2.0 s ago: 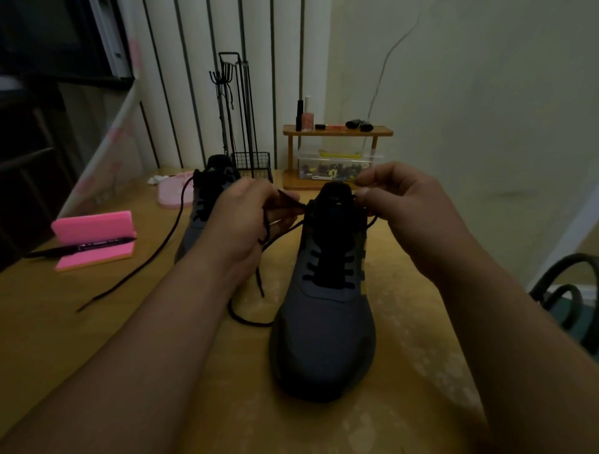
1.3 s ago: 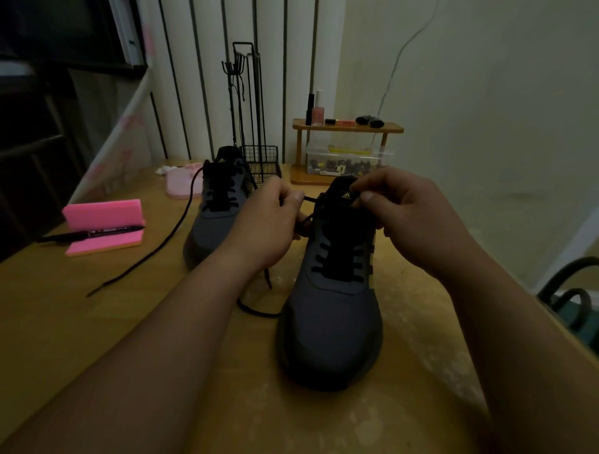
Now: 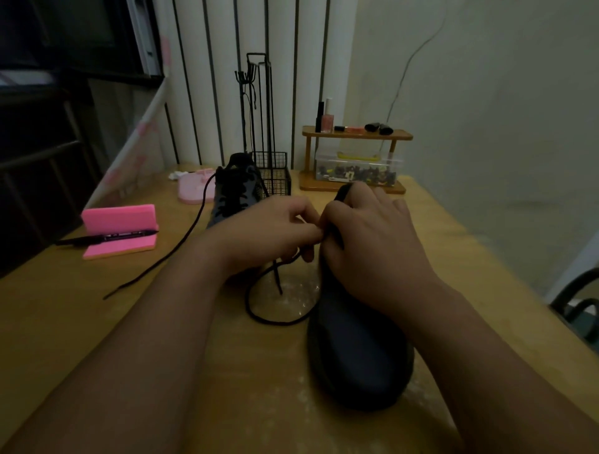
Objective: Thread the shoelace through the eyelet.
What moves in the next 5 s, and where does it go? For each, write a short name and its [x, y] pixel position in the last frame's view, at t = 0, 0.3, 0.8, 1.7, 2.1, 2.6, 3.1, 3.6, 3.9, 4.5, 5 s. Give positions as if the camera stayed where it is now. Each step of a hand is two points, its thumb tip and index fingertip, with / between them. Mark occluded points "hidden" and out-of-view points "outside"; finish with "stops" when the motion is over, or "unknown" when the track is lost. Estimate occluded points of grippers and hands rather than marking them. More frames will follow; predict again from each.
black shoelace: [292, 260] [328, 215] [341, 212] [346, 223] [359, 227] [361, 225] [367, 237] [368, 244] stops
left hand: [319, 229]/[324, 229] [313, 200]/[328, 187] [337, 164]/[350, 189] [308, 183]/[301, 199] [351, 193]/[355, 207] [354, 197]/[355, 201] [361, 199]/[365, 204] [371, 211]/[374, 217] [373, 213]/[377, 223] [369, 210]/[377, 215] [375, 209]/[376, 215]
right hand: [320, 229]/[322, 222] [302, 207]/[326, 252] [356, 171]/[342, 203] [396, 179]/[376, 184] [376, 187]/[369, 189] [369, 196]/[368, 186] [383, 197]/[382, 224] [390, 221]/[383, 232] [390, 223]/[389, 232] [384, 219]/[383, 231] [389, 222]/[381, 233]

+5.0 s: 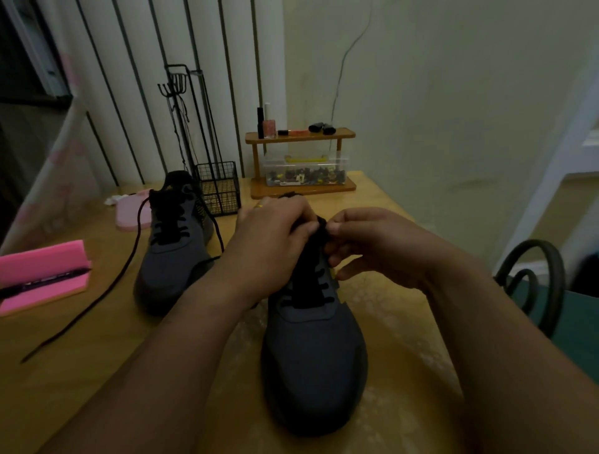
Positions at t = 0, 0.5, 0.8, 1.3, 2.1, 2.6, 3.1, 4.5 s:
dark gray sneaker: [311, 312] [312, 313] [312, 311] [312, 311] [308, 310] [310, 310] [308, 305] [305, 266]
black shoelace: [314, 257] [314, 259] [313, 257] [315, 253] [311, 247] [313, 247] [306, 257] [305, 238]
left hand: [313, 218]/[316, 224] [312, 222]/[318, 223] [313, 225]/[309, 222] [308, 213]/[313, 224] [254, 206]/[282, 203] [263, 212]/[288, 207] [276, 228]/[289, 222] [296, 262]/[297, 255]
right hand: [330, 229]/[324, 241] [330, 232]/[327, 242] [328, 230]/[326, 238] [359, 201]/[344, 211] [367, 191]/[372, 204] [344, 221]/[343, 234] [329, 225]/[317, 224] [330, 254]/[327, 250]

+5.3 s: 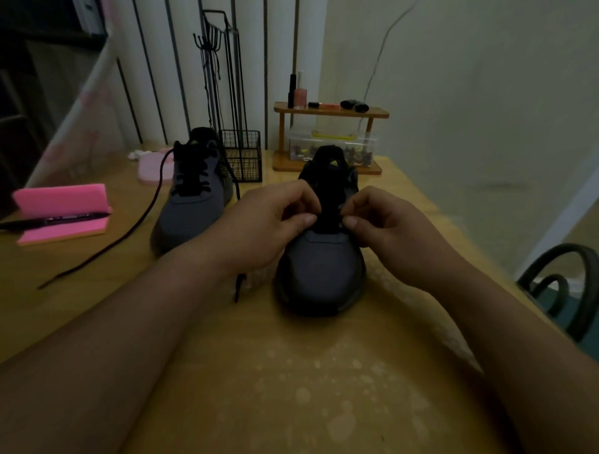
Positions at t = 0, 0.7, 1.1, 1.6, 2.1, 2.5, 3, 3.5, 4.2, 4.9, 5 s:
left hand: [312, 217]/[321, 213] [311, 220]/[314, 216] [311, 213]/[309, 213] [315, 210]/[312, 210] [319, 215]/[324, 215] [319, 210]/[320, 211] [314, 209]/[312, 212] [302, 197]/[306, 211] [314, 207]/[324, 205] [317, 197]/[317, 197] [313, 195]/[314, 196]
right hand: [346, 221]/[343, 219] [342, 220]/[345, 221] [345, 212]/[345, 219] [347, 212]/[349, 221] [337, 215]/[337, 216] [338, 216]/[341, 219] [345, 207]/[347, 218] [359, 202]/[350, 220] [340, 208]/[333, 205] [347, 199]/[345, 204] [350, 197]/[348, 205]

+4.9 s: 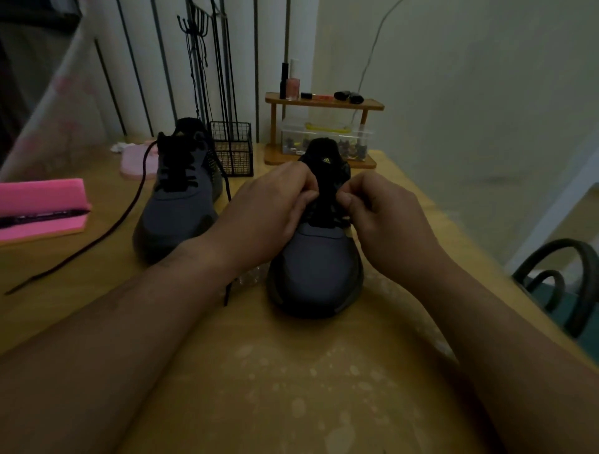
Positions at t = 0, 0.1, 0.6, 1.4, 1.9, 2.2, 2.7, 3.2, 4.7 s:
left hand: [313, 192]/[312, 192] [308, 191]/[309, 192] [311, 197]/[317, 196] [300, 194]/[323, 189] [295, 205]/[307, 199] [297, 182]/[307, 175] [320, 181]/[301, 192] [318, 179]/[309, 181] [304, 187]/[305, 188]
right hand: [343, 194]/[342, 200] [347, 192]/[345, 201] [335, 200]/[337, 203] [352, 205]/[330, 198] [360, 205]/[340, 204] [362, 194]/[348, 190] [335, 181]/[344, 202] [332, 185]/[343, 202] [342, 193]/[341, 196]

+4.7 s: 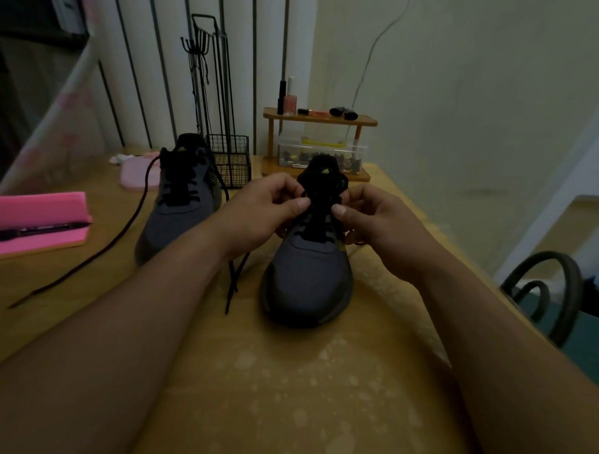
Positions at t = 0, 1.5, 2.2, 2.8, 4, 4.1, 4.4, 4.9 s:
left hand: [303, 202]/[304, 203] [307, 199]/[305, 202] [303, 199]/[304, 201] [319, 208]/[299, 205] [312, 214]/[291, 212] [312, 209]/[291, 214] [315, 213]/[301, 219] [310, 216]/[297, 224]
right hand: [339, 208]/[338, 211] [341, 204]/[336, 208] [343, 204]/[339, 208] [318, 214]/[335, 207] [336, 216]/[347, 213] [328, 208]/[345, 211] [318, 216]/[347, 208] [319, 217]/[347, 208]

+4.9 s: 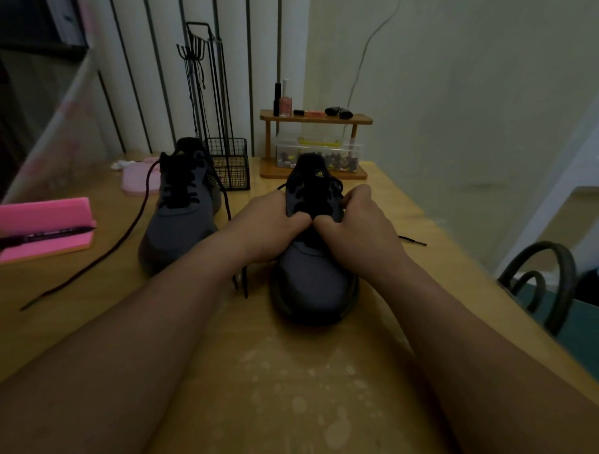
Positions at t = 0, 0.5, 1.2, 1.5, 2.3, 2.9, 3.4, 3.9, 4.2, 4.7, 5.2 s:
left hand: [307, 213]/[294, 222] [307, 211]/[294, 214] [299, 199]/[294, 204] [301, 201]/[299, 203] [303, 192]/[304, 188] [303, 187]/[302, 187] [298, 182]/[301, 181] [298, 183]/[302, 185] [302, 186]/[303, 183] [303, 185]/[304, 185] [294, 178]/[296, 180]
right hand: [315, 214]/[342, 205] [318, 212]/[344, 204] [333, 203]/[335, 210] [335, 206]/[337, 213] [330, 189]/[335, 193] [335, 187]/[335, 193] [334, 186]/[336, 193] [344, 183]/[337, 195] [338, 190]/[338, 190] stops

